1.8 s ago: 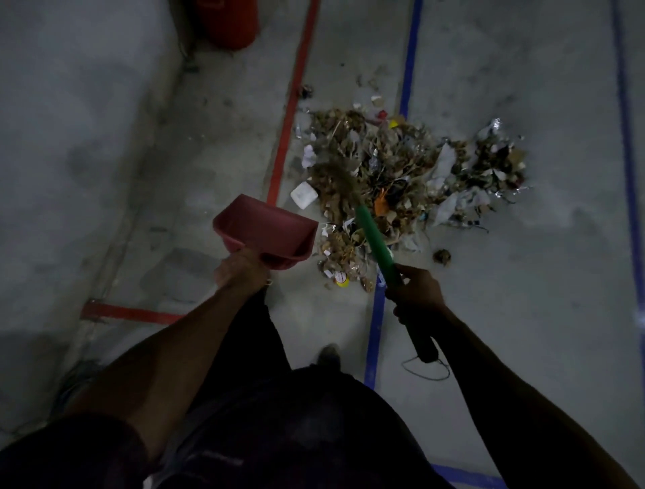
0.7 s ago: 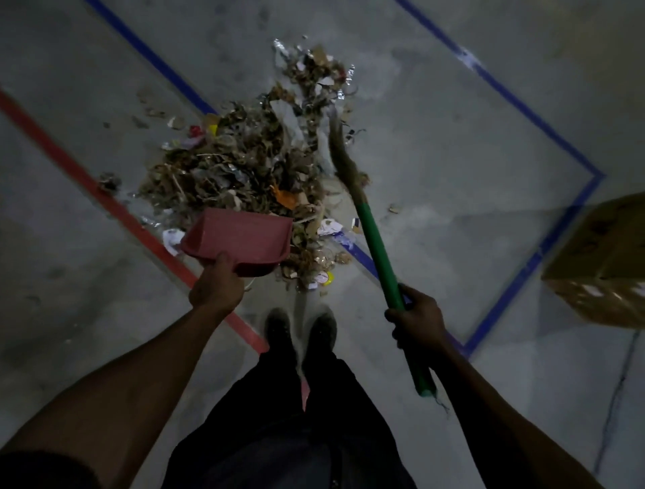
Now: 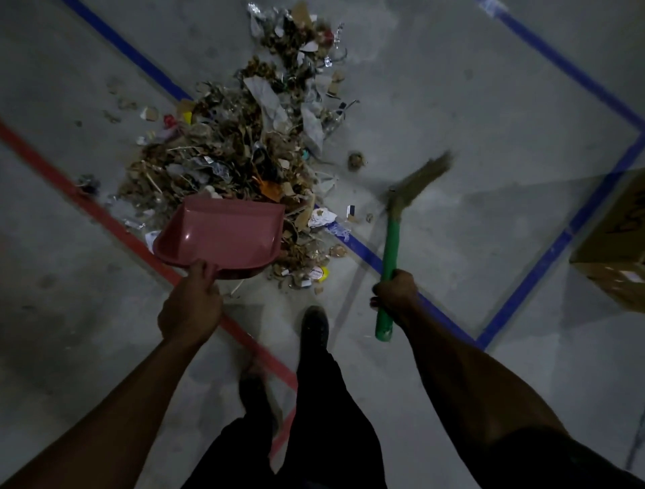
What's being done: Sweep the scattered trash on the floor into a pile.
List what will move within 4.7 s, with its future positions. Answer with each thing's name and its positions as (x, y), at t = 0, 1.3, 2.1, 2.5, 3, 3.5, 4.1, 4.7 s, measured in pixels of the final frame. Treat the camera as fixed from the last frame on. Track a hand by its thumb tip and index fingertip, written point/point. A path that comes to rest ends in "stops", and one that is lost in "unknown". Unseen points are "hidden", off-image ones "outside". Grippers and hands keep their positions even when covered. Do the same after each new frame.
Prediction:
red plastic dustpan: (222, 235) (94, 240) (97, 280) (89, 283) (102, 253) (194, 200) (302, 57) outside
green-handled grass broom: (392, 237) (249, 312) (223, 350) (188, 360) (228, 331) (336, 221) (458, 83) outside
left hand: (211, 285)/(207, 269) (68, 286)/(74, 267) (65, 322)/(71, 303) (57, 325)/(62, 308) (74, 297)/(80, 279) (172, 243)/(172, 229) (300, 106)/(292, 89) outside
right hand: (375, 292)/(385, 283) (211, 377)/(232, 366) (187, 413)/(199, 403) (150, 404)/(162, 396) (185, 383)/(203, 368) (323, 272)/(331, 263) (480, 145)/(476, 121) outside

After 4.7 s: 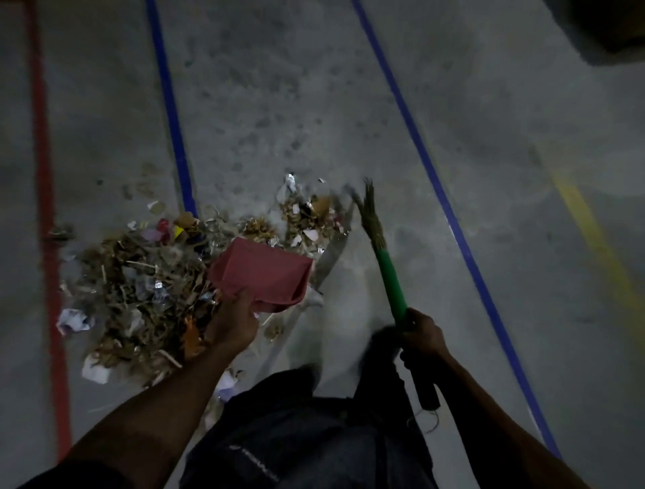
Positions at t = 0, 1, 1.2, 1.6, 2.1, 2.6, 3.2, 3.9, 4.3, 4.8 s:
red plastic dustpan: (261, 274) (283, 247) (278, 258) (277, 259) (275, 278) (291, 316) (274, 366) (283, 386) (287, 369) (337, 266)
green-handled grass broom: (391, 282) (331, 214) (311, 220) (352, 195) (312, 227) (404, 262) (325, 300) (367, 296) (379, 283) (426, 161)
pile of cardboard, paper and plastic scraps: (166, 282) (237, 219) (229, 227) (223, 242) (223, 253) (221, 311) (222, 323) (180, 296) stops
left hand: (248, 316)/(249, 300) (303, 274)/(284, 270) (299, 287)/(278, 281) (298, 292)/(274, 281) (301, 309)/(277, 300) (307, 350)/(284, 337) (294, 408)/(281, 395) (310, 424)/(286, 413) (314, 399)/(290, 387) (369, 292)/(344, 295)
right hand: (393, 337)/(398, 321) (360, 241)/(351, 230) (347, 244)/(340, 234) (385, 226)/(370, 208) (351, 247)/(340, 238) (429, 300)/(422, 287) (343, 328)/(342, 313) (415, 337)/(396, 314) (432, 317)/(404, 289) (467, 187)/(457, 183)

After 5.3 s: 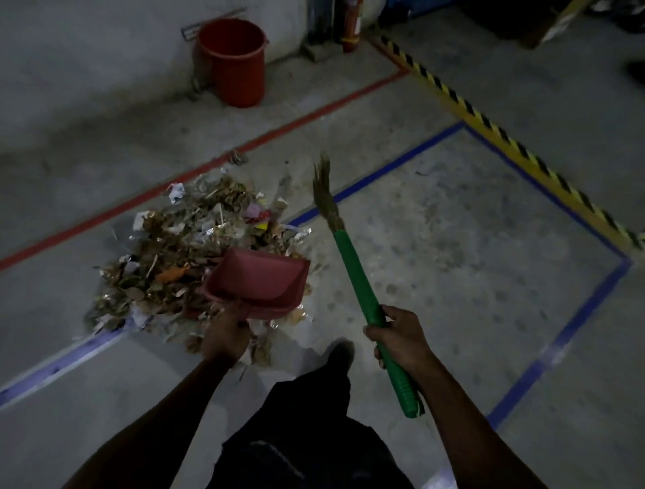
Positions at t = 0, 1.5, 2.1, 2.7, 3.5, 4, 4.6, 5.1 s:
red plastic dustpan: (256, 283) (282, 80) (293, 65) (337, 47) (349, 56) (336, 53) (340, 55) (360, 68)
green-handled grass broom: (358, 277) (312, 30) (283, 45) (306, 13) (298, 50) (274, 46) (282, 79) (323, 72)
left hand: (237, 324)/(236, 317) (305, 91)/(293, 97) (321, 63)/(308, 72) (356, 44)/(352, 54) (351, 46)/(354, 58) (343, 41)/(342, 54) (347, 40)/(346, 50) (361, 54)/(363, 66)
right hand: (365, 333)/(368, 316) (336, 37)/(333, 37) (303, 41)/(299, 48) (326, 11)/(323, 13) (291, 25)/(287, 38) (269, 19)/(265, 34) (278, 59)/(272, 74) (311, 48)/(307, 66)

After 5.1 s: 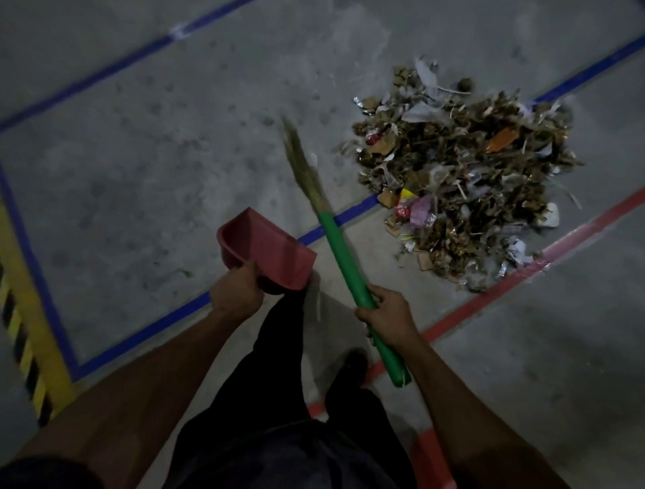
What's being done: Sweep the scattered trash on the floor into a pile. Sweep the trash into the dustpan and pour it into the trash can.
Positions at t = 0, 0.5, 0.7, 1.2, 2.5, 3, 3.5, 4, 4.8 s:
red plastic dustpan: (266, 250) (243, 181) (246, 176) (247, 194) (314, 212) (321, 219) (335, 193) (392, 196) (513, 208)
green-handled grass broom: (340, 249) (336, 172) (354, 175) (374, 217) (339, 259) (335, 250) (336, 213) (358, 215) (484, 225)
left hand: (257, 282)/(256, 269) (233, 206)/(235, 196) (234, 203)/(238, 192) (236, 223)/(239, 212) (368, 262)/(360, 276) (343, 290)/(339, 288) (339, 258)/(338, 254) (348, 245)/(356, 241) (490, 282)/(464, 271)
right hand: (360, 312)/(367, 282) (334, 215)/(335, 212) (348, 215)/(354, 211) (350, 265)/(378, 249) (295, 315)/(302, 320) (281, 285)/(292, 305) (258, 277)/(258, 304) (487, 265)/(441, 257) (574, 192)/(525, 191)

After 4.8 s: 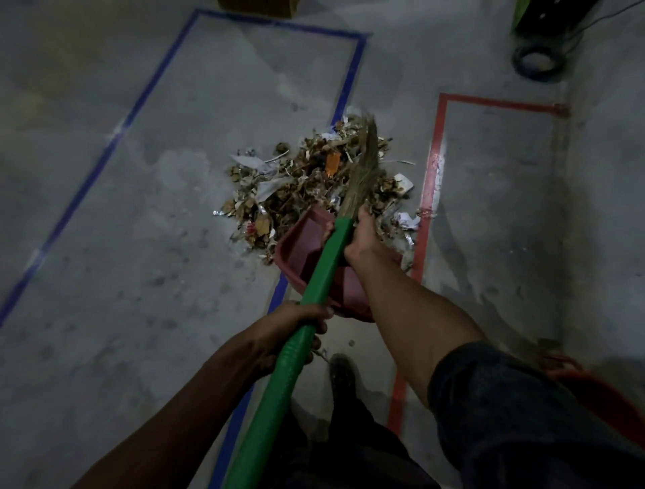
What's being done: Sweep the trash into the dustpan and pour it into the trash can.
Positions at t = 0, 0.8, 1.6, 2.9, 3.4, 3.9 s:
red plastic dustpan: (317, 264) (257, 248) (215, 280) (253, 286) stops
green-handled grass broom: (324, 272) (364, 226) (324, 277) (313, 250) (325, 253) (316, 255)
left hand: (339, 321)/(328, 320) (273, 290)/(271, 287) (220, 318)/(218, 319) (241, 303)/(235, 310) (239, 307)/(231, 313) (234, 308)/(228, 313)
right hand: (362, 203)/(339, 222) (337, 188)/(338, 209) (316, 278)/(326, 287) (306, 249)/(312, 250) (315, 248)/(321, 247) (311, 257)/(315, 251)

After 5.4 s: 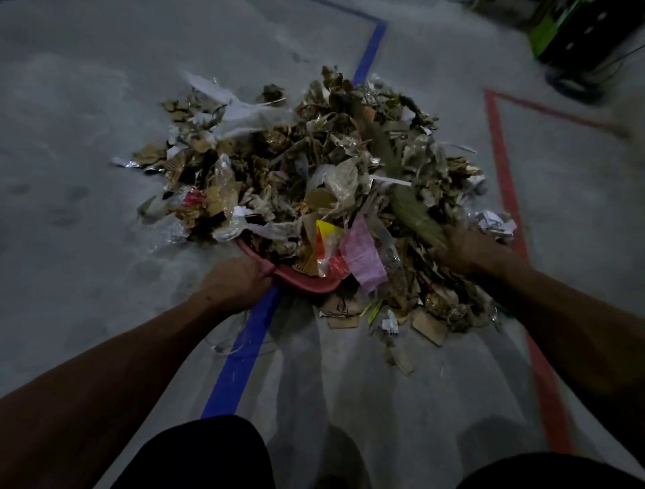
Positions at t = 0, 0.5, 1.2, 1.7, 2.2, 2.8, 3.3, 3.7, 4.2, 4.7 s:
red plastic dustpan: (294, 264) (306, 276) (346, 269) (324, 263) (321, 247) (323, 247) (342, 230) hidden hidden hidden
green-handled grass broom: (433, 234) (504, 226) (452, 280) (508, 252) (454, 230) (423, 271) (515, 280) hidden hidden hidden
pile of cardboard, paper and plastic scraps: (317, 192) (330, 192) (333, 188) (329, 187) (321, 189) (328, 186) (380, 115) hidden hidden hidden
left hand: (269, 274)/(257, 274) (269, 279)/(260, 271) (328, 276)/(317, 272) (304, 275)/(286, 272) (305, 265)/(285, 261) (305, 266)/(303, 262) (300, 254)/(300, 251) unknown
right hand: (432, 249)/(445, 242) (507, 254)/(522, 233) (449, 297)/(457, 287) (501, 268)/(508, 242) (453, 248)/(456, 243) (422, 288)/(424, 272) (501, 288)/(494, 274) unknown

